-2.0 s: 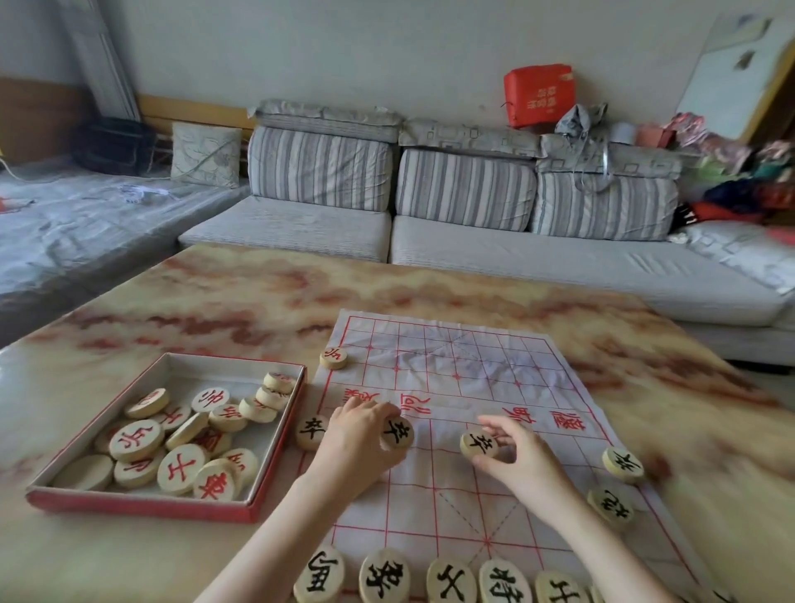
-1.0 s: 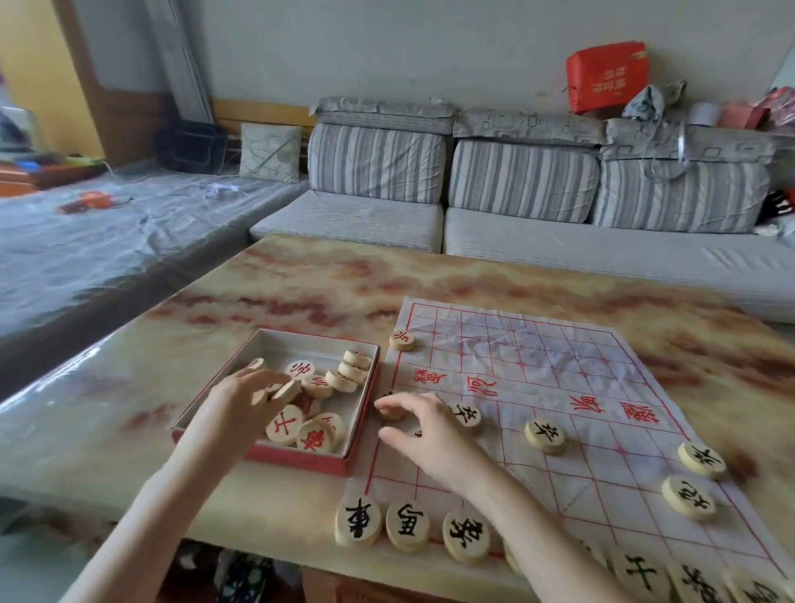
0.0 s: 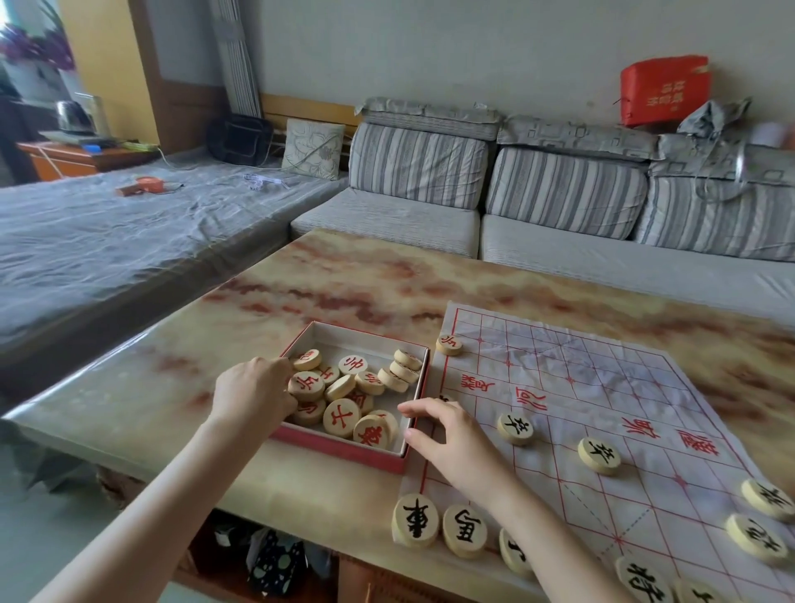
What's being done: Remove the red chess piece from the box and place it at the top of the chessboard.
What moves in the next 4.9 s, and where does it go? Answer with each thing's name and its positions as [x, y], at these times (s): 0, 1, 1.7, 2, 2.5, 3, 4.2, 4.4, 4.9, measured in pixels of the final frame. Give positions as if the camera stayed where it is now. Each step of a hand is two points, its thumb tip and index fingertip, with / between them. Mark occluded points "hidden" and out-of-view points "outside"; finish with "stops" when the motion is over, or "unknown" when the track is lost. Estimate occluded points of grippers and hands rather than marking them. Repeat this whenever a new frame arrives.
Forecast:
red elephant chess piece: hidden [306, 388] [405, 370] [453, 352] [445, 312] [443, 312] [510, 318] stops
red chariot chess piece: [371, 434] [378, 423] [497, 391] [524, 375] [466, 304] [458, 306] stops
left hand: [283, 389]/[288, 373] [307, 390]/[321, 381] [425, 397]/[418, 359] [462, 372]/[463, 341] [461, 333]/[453, 305] [455, 330]/[452, 305] [508, 315]/[497, 297] [472, 311]/[473, 301] [363, 373]/[373, 355]
right hand: [403, 427]/[393, 405] [380, 410]/[370, 390] [483, 410]/[490, 371] [511, 391]/[517, 362] [454, 312]/[465, 297] [458, 295]/[472, 284] [561, 343]/[551, 334] [537, 343]/[528, 334] [396, 414]/[390, 381]

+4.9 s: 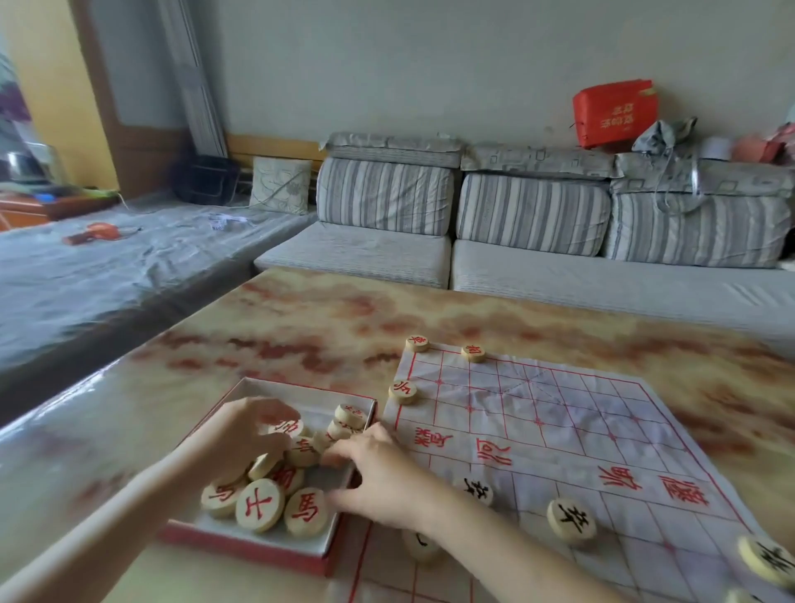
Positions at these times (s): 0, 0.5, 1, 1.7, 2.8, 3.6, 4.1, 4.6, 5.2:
black soldier chess piece: [265, 464] [262, 457] [282, 425] [388, 435] [667, 530] stops
red horse chess piece: [307, 511] [309, 496] [355, 468] [506, 449] [758, 509] [613, 370] [608, 374] stops
left hand: [289, 440]/[301, 417] [279, 455]/[277, 442] [278, 429]/[292, 404] [412, 464]/[404, 414] [689, 553]/[671, 491] [605, 421]/[607, 406] [563, 419]/[568, 406] [405, 427]/[414, 409] [352, 451]/[336, 424]
right hand: [319, 496]/[318, 451] [296, 517]/[308, 463] [338, 494]/[344, 442] [496, 474]/[496, 425] [749, 536]/[746, 485] [605, 375]/[615, 360] [593, 389]/[593, 369] [462, 443]/[451, 418] [348, 410]/[350, 402]

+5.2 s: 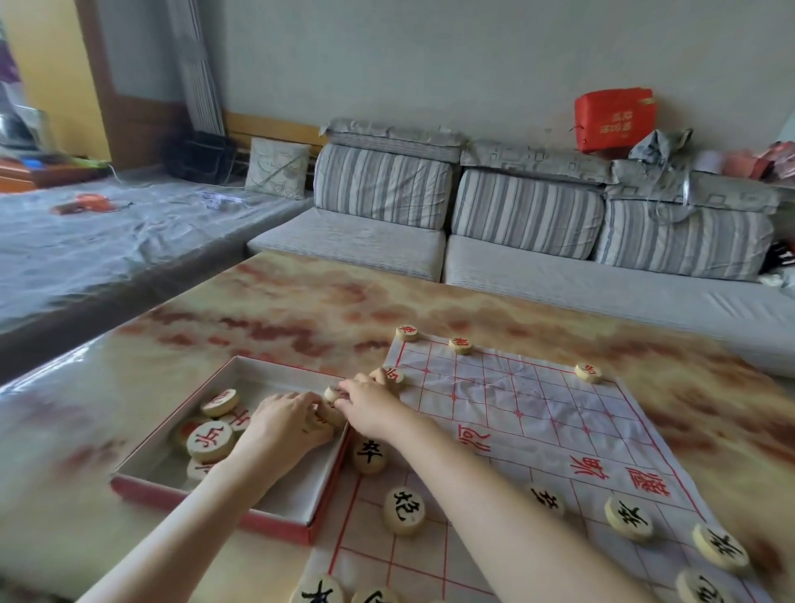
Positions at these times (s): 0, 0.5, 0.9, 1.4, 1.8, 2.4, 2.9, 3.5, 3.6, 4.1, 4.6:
red cannon chess piece: [335, 397] [330, 403] [385, 379] [466, 391] [527, 406] [624, 409] [610, 408] stops
red soldier chess piece: [328, 415] [319, 414] [344, 389] [407, 395] [457, 404] [543, 415] [572, 415] [586, 424] stops
left hand: [340, 430]/[326, 405] [345, 427]/[327, 389] [353, 418]/[351, 370] [414, 421]/[418, 377] [467, 433]/[466, 390] [556, 439]/[550, 399] [584, 433]/[575, 398] [593, 428]/[580, 394] [578, 421]/[572, 393] [403, 415]/[418, 395] [266, 468]/[271, 435]
right hand: [338, 392]/[340, 385] [325, 393]/[334, 375] [371, 393]/[380, 356] [453, 407]/[460, 366] [514, 422]/[522, 381] [611, 420]/[623, 396] [610, 410]/[617, 391] [629, 429]/[623, 404] [614, 430]/[608, 407] [477, 437]/[468, 408] [324, 451]/[322, 409]

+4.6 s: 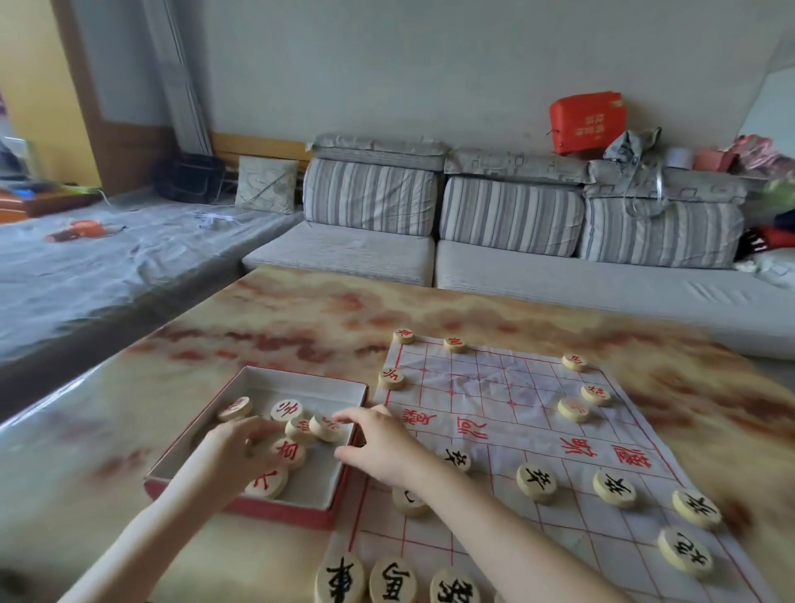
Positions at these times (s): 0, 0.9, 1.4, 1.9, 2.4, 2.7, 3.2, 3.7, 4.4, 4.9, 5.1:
red soldier chess piece: [302, 428] [330, 412] [498, 407] [536, 403] [511, 398] stops
red soldier chess piece: [327, 428] [386, 401] [565, 415] [641, 417] stops
red general chess piece: [287, 412] [287, 412] [287, 412] [287, 412] [287, 412] [287, 412] [287, 412] [287, 412] [286, 407] [364, 376] [411, 381]
red elephant chess piece: [288, 451] [288, 451] [288, 451] [288, 451] [288, 451] [288, 451] [288, 451] [288, 451] [321, 429] [422, 408] [465, 405]
left hand: [283, 464]/[285, 435] [338, 434]/[334, 397] [515, 425]/[499, 390] [553, 414]/[536, 387] [524, 403]/[510, 378] [516, 394]/[500, 370] [385, 387]/[389, 369] [248, 429]/[261, 410] [302, 415]/[292, 390] [377, 394]/[370, 361] [424, 398]/[417, 365]
right hand: [335, 445]/[330, 408] [375, 420]/[383, 384] [553, 429]/[559, 393] [631, 428]/[644, 403] [624, 415]/[632, 389] [599, 404]/[599, 379] [462, 408]/[453, 383] [309, 455]/[298, 419] [314, 442]/[315, 400] [413, 421]/[417, 381] [455, 417]/[458, 381]

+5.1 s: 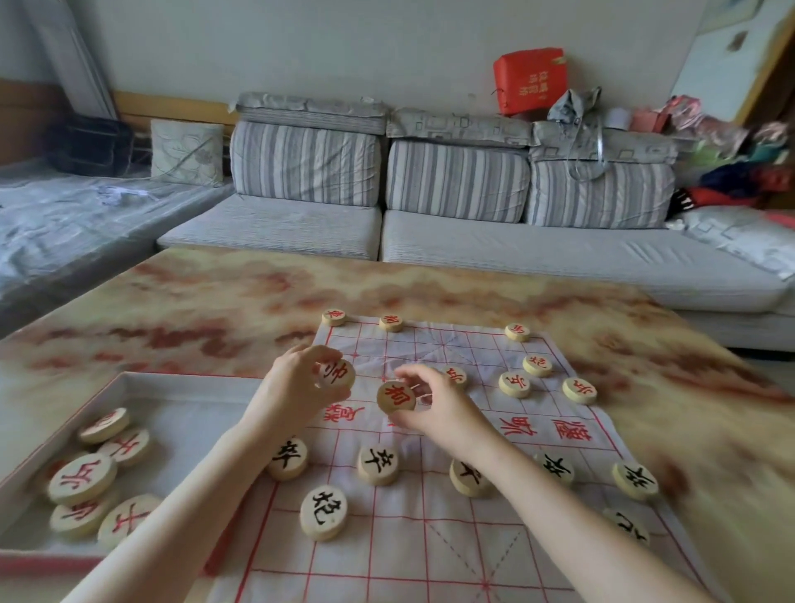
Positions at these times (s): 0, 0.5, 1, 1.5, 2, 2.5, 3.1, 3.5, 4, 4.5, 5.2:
red general chess piece: [334, 373] [432, 339] [444, 328] stops
red elephant chess piece: [396, 397] [477, 352] [509, 339] [518, 326] [495, 332] stops
red advisor chess piece: [125, 446] [125, 446] [125, 446] [125, 446] [125, 446] [125, 446] [125, 446] [125, 446] [139, 444] [206, 408] [406, 331]
red advisor chess piece: [130, 522] [130, 522] [130, 522] [130, 522] [130, 522] [130, 522] [130, 522] [130, 521] [161, 499] [260, 424] [474, 338]
left hand: [349, 392]/[342, 354] [443, 353]/[433, 321] [455, 332]/[441, 314] [452, 324]/[446, 312] [455, 331]/[449, 319] [424, 335]/[428, 321] [153, 448]/[168, 424] [109, 508]/[116, 465] [147, 439]/[139, 429] [230, 415]/[212, 389] [414, 342]/[409, 314]
right hand: [384, 412]/[388, 369] [467, 362]/[469, 331] [501, 352]/[504, 323] [510, 335]/[516, 309] [486, 336]/[494, 317] [459, 346]/[455, 328] [243, 456]/[237, 417] [112, 541]/[121, 489] [157, 514]/[160, 464] [249, 440]/[253, 391] [463, 346]/[468, 323]

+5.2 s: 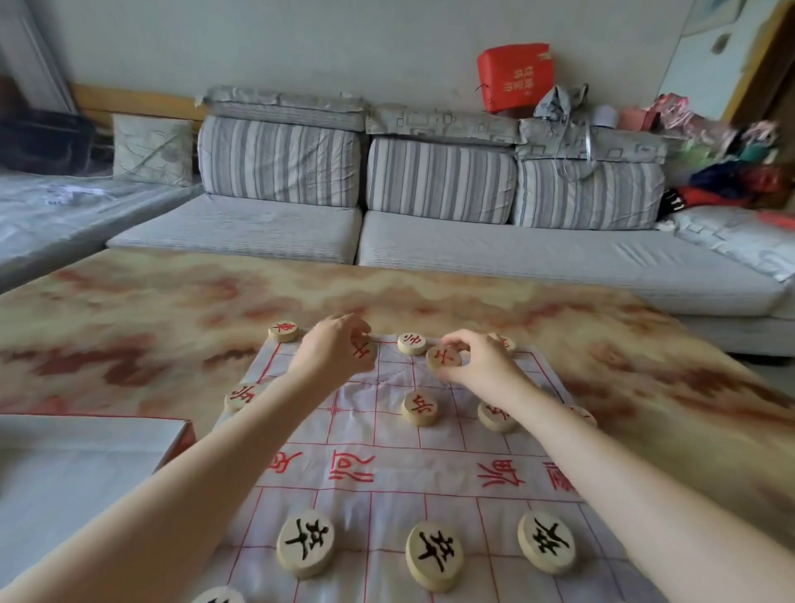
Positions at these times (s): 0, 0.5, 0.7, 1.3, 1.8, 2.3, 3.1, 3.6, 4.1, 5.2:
red advisor chess piece: [363, 349] [389, 336] [385, 340] stops
red advisor chess piece: [443, 358] [449, 339] [443, 346] stops
red soldier chess piece: outside outside outside outside outside outside outside [90, 456] [276, 397] [336, 403]
red horse chess piece: hidden hidden hidden hidden hidden outside outside [173, 475] [349, 389] [322, 332]
left hand: [371, 363]/[367, 328] [400, 341]/[395, 314] [395, 342]/[388, 321] [379, 346]/[382, 324] [158, 442]/[187, 411] outside outside [90, 497]/[93, 422] [288, 419]/[284, 368] [280, 370]/[284, 355]
right hand: [431, 367]/[439, 338] [430, 340]/[447, 324] [432, 346]/[442, 331] [414, 365]/[408, 345] [213, 469]/[196, 434] outside outside [140, 511]/[174, 420] [333, 408]/[346, 355] [308, 337]/[325, 314]

